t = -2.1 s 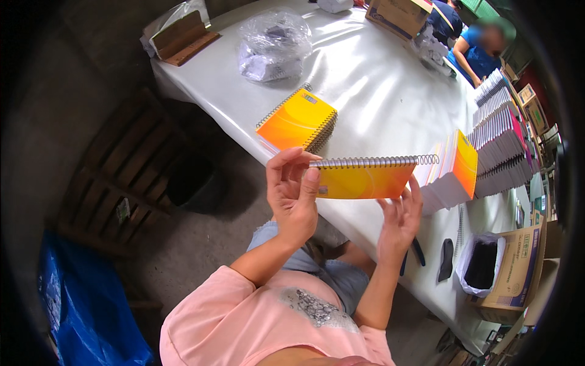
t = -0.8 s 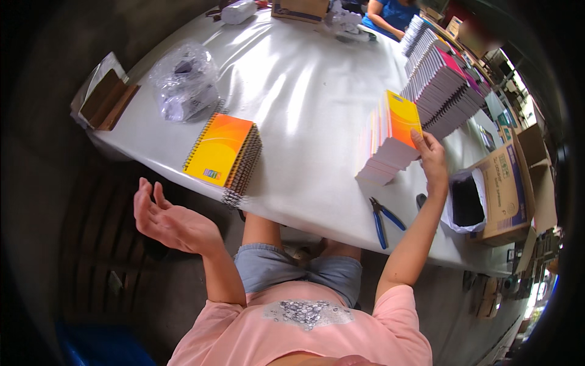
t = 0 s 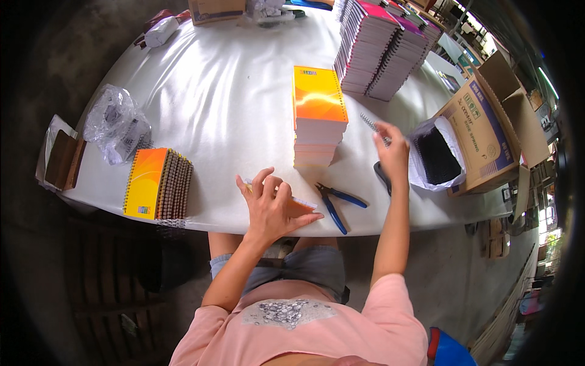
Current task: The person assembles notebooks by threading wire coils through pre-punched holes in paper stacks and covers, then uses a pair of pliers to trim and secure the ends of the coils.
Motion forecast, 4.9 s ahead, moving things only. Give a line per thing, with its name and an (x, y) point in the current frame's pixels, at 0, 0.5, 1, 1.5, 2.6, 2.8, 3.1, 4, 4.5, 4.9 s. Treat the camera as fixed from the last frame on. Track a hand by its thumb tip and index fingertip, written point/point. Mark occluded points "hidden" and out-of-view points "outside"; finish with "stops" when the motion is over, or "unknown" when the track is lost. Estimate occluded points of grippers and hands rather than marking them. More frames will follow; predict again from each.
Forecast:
yellow-orange notebook: (285, 201) (285, 198) (276, 201) (276, 198) (276, 204) (276, 204) (273, 203) (286, 211) (276, 191) (257, 180)
blue-handled pliers: (337, 202) (337, 202) (337, 202) (337, 202) (337, 202) (337, 202) (337, 202) (337, 202) (337, 202) (324, 200)
flat black rubber pad: (382, 175) (382, 175) (382, 175) (382, 175) (344, 216) (338, 208) (305, 218) (271, 204) (388, 169) (382, 172)
black wire coil: (375, 128) (401, 111) (331, 204) (330, 205) (328, 227) (319, 221) (311, 218) (298, 213) (282, 180) (262, 173)
left hand: (314, 210)/(289, 194) (314, 204)/(295, 196) (303, 206)/(284, 201) (307, 210)/(284, 196) (303, 224)/(279, 203) (302, 223)/(276, 203) (296, 215)/(268, 195) (294, 218)/(259, 176) (261, 188)/(241, 173) (245, 193)/(194, 174)
right hand: (372, 140)/(374, 127) (399, 116)/(392, 102) (323, 203)/(320, 195) (316, 202)/(311, 195) (322, 210)/(314, 204) (326, 206)/(317, 201) (319, 201)/(306, 191) (289, 191)/(277, 181) (396, 187)/(400, 163) (323, 207)/(329, 188)

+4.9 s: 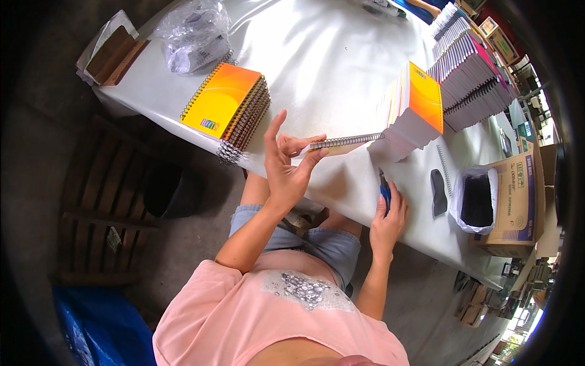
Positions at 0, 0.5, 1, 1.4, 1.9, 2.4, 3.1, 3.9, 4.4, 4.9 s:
yellow-orange notebook: (342, 145) (334, 135) (313, 138) (323, 153) (241, 66) (227, 103) (222, 97) stops
yellow-orange notebook: (426, 96) (426, 96) (426, 96) (426, 96) (426, 96) (426, 96) (424, 100) (341, 170) (339, 168) (344, 168)
blue-handled pliers: (386, 191) (331, 184) (359, 191) (404, 199) stops
black wire coil: (347, 141) (338, 133) (323, 126) (329, 134) (287, 128) (253, 124) (242, 107) stops
black wire coil: (445, 168) (445, 168) (445, 168) (445, 168) (445, 168) (445, 168) (445, 168) (445, 168) (446, 155) (394, 196)
left hand: (324, 152)/(282, 111) (320, 157)/(269, 119) (295, 144)/(243, 121) (257, 153)/(227, 125) (162, 125)/(162, 106) (182, 111)/(202, 98) (113, 190)/(102, 171) (367, 194)/(362, 168) (367, 184)/(350, 165) (369, 185)/(358, 171)
right hand: (378, 197)/(389, 182) (330, 196)/(336, 170) (359, 202)/(364, 182) (362, 172)/(375, 147) (228, 41)/(216, 17) (264, 67)/(253, 63) (443, 105)/(456, 108) (379, 194)/(387, 169) (441, 149)/(443, 135) (382, 190)/(385, 179)

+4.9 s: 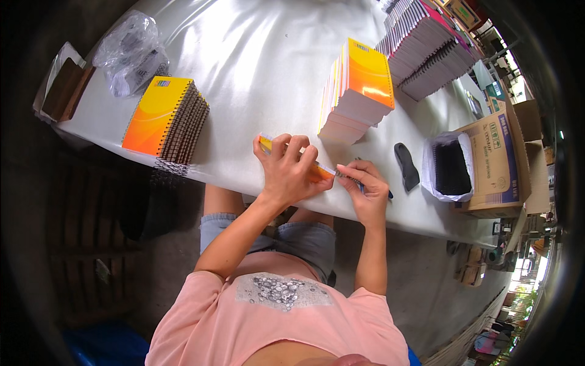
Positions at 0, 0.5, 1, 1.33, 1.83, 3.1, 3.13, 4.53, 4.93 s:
yellow-orange notebook: (298, 160) (300, 161) (301, 164) (299, 169) (300, 172) (307, 168) (308, 166) (250, 127) (247, 159)
blue-handled pliers: (373, 185) (373, 185) (373, 185) (373, 185) (373, 185) (373, 185) (373, 185) (306, 174) (361, 182)
flat black rubber pad: (406, 167) (406, 167) (405, 160) (354, 187) (337, 170) (357, 148) (374, 145) (402, 176) (402, 176)
black wire coil: (355, 181) (353, 183) (352, 195) (349, 203) (339, 199) (314, 166) (316, 164) (248, 121) (231, 142)
left hand: (326, 174)/(310, 162) (333, 184)/(311, 153) (329, 188)/(309, 161) (324, 194)/(300, 168) (323, 198)/(303, 167) (310, 168)/(280, 134) (307, 165)/(278, 134) (244, 145)/(183, 141) (188, 178)/(153, 175)
right hand: (340, 177)/(341, 165) (349, 178)/(346, 163) (405, 170)/(410, 157) (357, 190)/(355, 178) (345, 183)/(337, 168) (375, 164)/(372, 144) (388, 165)/(388, 145) (306, 187)/(311, 162) (300, 160)/(319, 115)

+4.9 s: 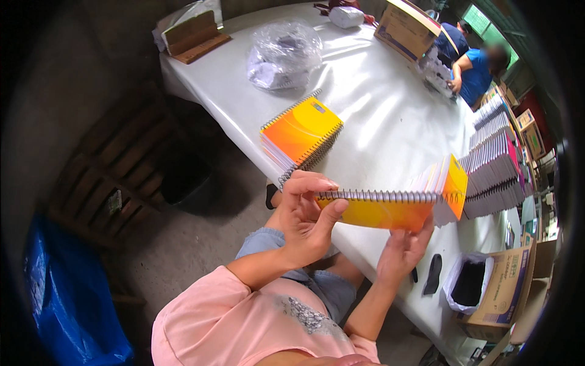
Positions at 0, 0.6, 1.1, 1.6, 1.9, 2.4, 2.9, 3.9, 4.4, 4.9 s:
yellow-orange notebook: (377, 211) (305, 132) stops
yellow-orange notebook: (455, 186) (455, 186) (455, 186) (483, 205) (380, 228) (372, 227) (376, 231) (374, 228) stops
black wire coil: (382, 196) (294, 110) stops
bunch of black wire coils: hidden hidden hidden hidden hidden (468, 294) (451, 261) stops
left hand: (341, 201)/(316, 181) (276, 120)/(269, 116) (227, 116)/(236, 110) (380, 228)/(373, 210) (396, 249)/(400, 227) (386, 251)/(378, 231) (390, 252)/(384, 233) (388, 249)/(384, 233) (386, 249)/(384, 233) (386, 253)/(386, 228)
right hand: (401, 229)/(422, 205) (328, 121)/(333, 112) (390, 148)/(413, 128) (478, 219)/(483, 216) (388, 248)/(396, 236) (462, 285)/(476, 287) (447, 261)/(463, 258) (404, 257)/(408, 248) (399, 254)/(404, 250) (398, 258)/(402, 247)

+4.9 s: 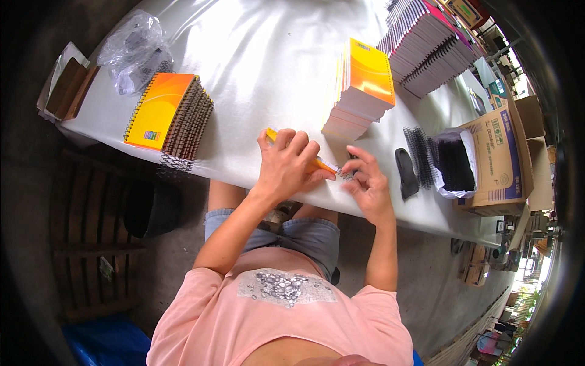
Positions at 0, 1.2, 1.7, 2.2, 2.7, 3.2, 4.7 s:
yellow-orange notebook: (302, 154) (297, 163) (301, 162) (310, 172) (310, 167) (277, 127) (213, 104)
blue-handled pliers: (359, 176) (359, 176) (359, 176) (359, 176) (359, 176) (349, 167) (339, 178)
flat black rubber pad: (407, 173) (357, 180) (331, 183) (317, 146) (405, 154) (397, 168) (397, 168)
black wire coil: (353, 178) (338, 196) (330, 184) (323, 175) (318, 160) (283, 124) (206, 78)
left hand: (330, 176)/(313, 151) (319, 192)/(298, 166) (316, 174)/(298, 153) (318, 185)/(287, 134) (300, 154)/(281, 136) (272, 144)/(227, 110) (128, 170)/(110, 148)
right hand: (345, 177)/(343, 162) (349, 176)/(342, 170) (346, 170)/(340, 156) (332, 155)/(319, 144) (411, 169)/(413, 154) (343, 181)/(353, 159) (263, 66)/(270, 43)

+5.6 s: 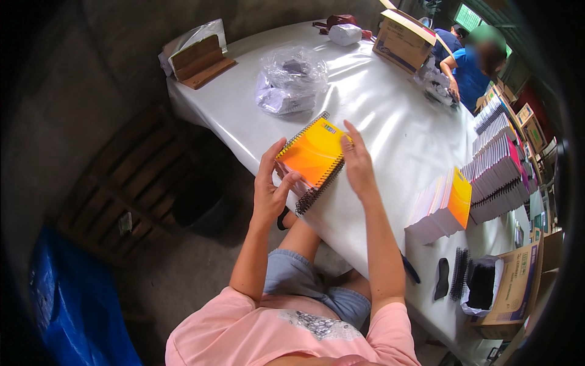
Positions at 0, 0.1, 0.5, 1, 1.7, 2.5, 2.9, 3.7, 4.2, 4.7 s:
yellow-orange notebook: (461, 197) (461, 197) (457, 195) (433, 215) (376, 242) stops
bunch of black wire coils: (459, 274) (459, 274) (459, 274) (459, 274) (472, 265) (463, 267) (469, 264) stops
black wire coil: hidden hidden hidden hidden hidden hidden (451, 266) (411, 270) stops
left hand: (298, 172)/(282, 142) (298, 172)/(281, 140) (244, 177)/(205, 148) (397, 284)/(400, 257) (394, 262)/(385, 243) stops
right hand: (344, 135)/(346, 121) (339, 136)/(346, 122) (468, 200)/(487, 203) (444, 241)/(453, 231) (467, 269)/(475, 263) (464, 265)/(472, 256) (447, 268)/(450, 254) (400, 266)/(406, 261) (401, 273)/(402, 263) (405, 263)/(407, 253)

